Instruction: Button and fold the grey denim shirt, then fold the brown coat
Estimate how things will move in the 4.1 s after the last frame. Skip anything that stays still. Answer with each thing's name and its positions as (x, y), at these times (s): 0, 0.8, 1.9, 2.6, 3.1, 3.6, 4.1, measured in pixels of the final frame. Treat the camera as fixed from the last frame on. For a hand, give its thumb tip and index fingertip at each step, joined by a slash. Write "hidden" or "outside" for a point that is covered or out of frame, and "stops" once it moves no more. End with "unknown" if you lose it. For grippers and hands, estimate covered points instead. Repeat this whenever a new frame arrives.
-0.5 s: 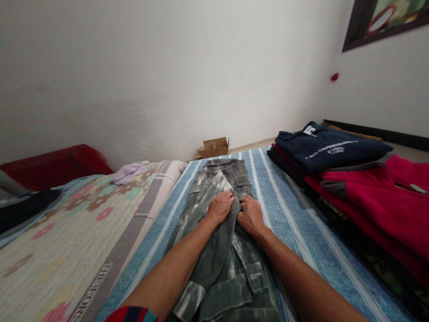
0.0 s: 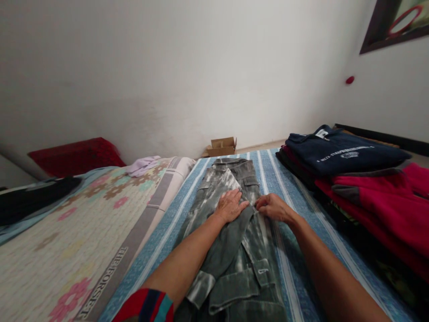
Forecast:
grey denim shirt: (231, 228) (230, 234) (224, 232) (218, 236) (221, 238) (219, 239) (222, 236)
left hand: (247, 202)/(243, 196) (223, 252)/(222, 231) (217, 282)/(213, 252) (202, 312)/(206, 276) outside/(204, 299) outside/(203, 298) outside/(207, 282)
right hand: (261, 208)/(255, 212) (255, 217)/(249, 217) (219, 278)/(220, 253) outside/(206, 305) outside/(199, 311) outside/(202, 304) (220, 313)/(202, 292)

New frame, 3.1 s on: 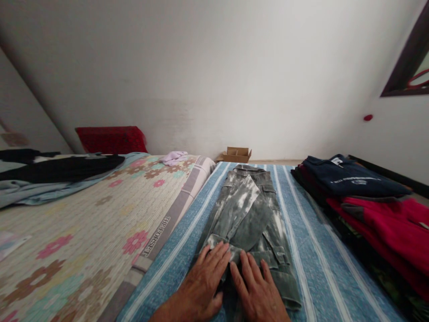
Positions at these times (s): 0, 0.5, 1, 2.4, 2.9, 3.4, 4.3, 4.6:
grey denim shirt: (248, 220) (247, 220) (248, 219) hidden (258, 201) (252, 207) (254, 207) (254, 205)
left hand: (210, 296)/(234, 257) (212, 296)/(233, 257) (215, 276)/(234, 250) unknown
right hand: (238, 286)/(229, 266) (244, 280)/(232, 260) (246, 269)/(233, 253) unknown

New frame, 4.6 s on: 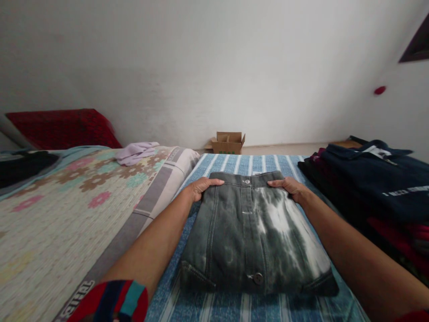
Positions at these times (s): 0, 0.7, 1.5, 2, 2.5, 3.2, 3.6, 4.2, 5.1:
grey denim shirt: (253, 231) (260, 258) (259, 260) (259, 257) (260, 257) (258, 258) (254, 254) (254, 254) (254, 250)
left hand: (225, 184)/(225, 188) outside/(223, 307) (229, 275)/(222, 287) (214, 255)/(213, 246) (255, 272)/(251, 242) (275, 268)/(257, 236) (271, 265)/(258, 235) (262, 256)/(262, 245) (257, 259)/(264, 246)
right hand: (265, 184)/(266, 188) (333, 314)/(312, 281) (293, 319)/(281, 288) outside/(282, 310) outside/(280, 312) outside/(295, 315) (304, 280)/(291, 272) (310, 286)/(297, 290) (263, 254)/(261, 255)

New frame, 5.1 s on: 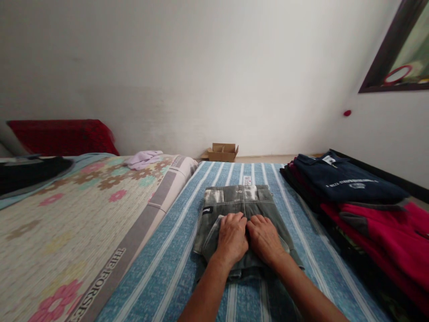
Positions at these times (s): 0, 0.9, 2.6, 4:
grey denim shirt: (241, 227) (244, 228) (246, 234) (220, 234)
left hand: (244, 231)/(248, 224) (241, 228)/(247, 230) (244, 199)/(237, 192) (212, 196)/(205, 197)
right hand: (248, 230)/(247, 231) (249, 230)/(246, 231) (260, 269)/(248, 286) (252, 248)/(257, 257)

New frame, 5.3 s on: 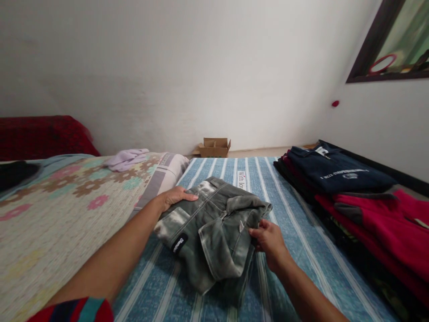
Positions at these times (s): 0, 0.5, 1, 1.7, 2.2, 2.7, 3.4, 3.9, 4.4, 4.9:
grey denim shirt: (211, 233) (239, 234) (241, 240) (244, 235) stops
left hand: (199, 199)/(197, 201) (210, 259)/(214, 250) unknown
right hand: (249, 230)/(251, 227) (253, 178)/(247, 177) (232, 184)/(233, 184) (252, 213)/(247, 205) (269, 211)/(262, 210) (273, 229)/(267, 224) (270, 236)/(266, 237) (271, 238)/(266, 236) (271, 237)/(265, 235) (270, 238)/(264, 233)

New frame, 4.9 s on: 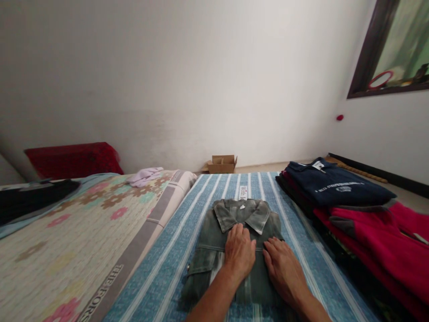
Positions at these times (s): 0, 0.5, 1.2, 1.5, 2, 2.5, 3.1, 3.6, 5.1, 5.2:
grey denim shirt: (241, 247) (241, 247) (243, 242) (243, 242) (242, 242) (242, 242) (241, 242) (240, 237) (240, 241) (240, 241)
left hand: (252, 240)/(250, 234) (252, 241)/(251, 236) (252, 244)/(251, 236) (251, 243)/(251, 236) (251, 243)/(251, 237) (252, 243)/(251, 237) (253, 243)/(251, 236) (261, 243)/(252, 232) stops
right hand: (266, 251)/(262, 246) (266, 248)/(261, 245) (240, 206)/(244, 204) (238, 209)/(245, 207) (237, 209)/(244, 205) (236, 211)/(244, 207) (236, 210)/(237, 209) (237, 200)/(238, 201) (243, 211)/(245, 208) (244, 217)/(247, 211)

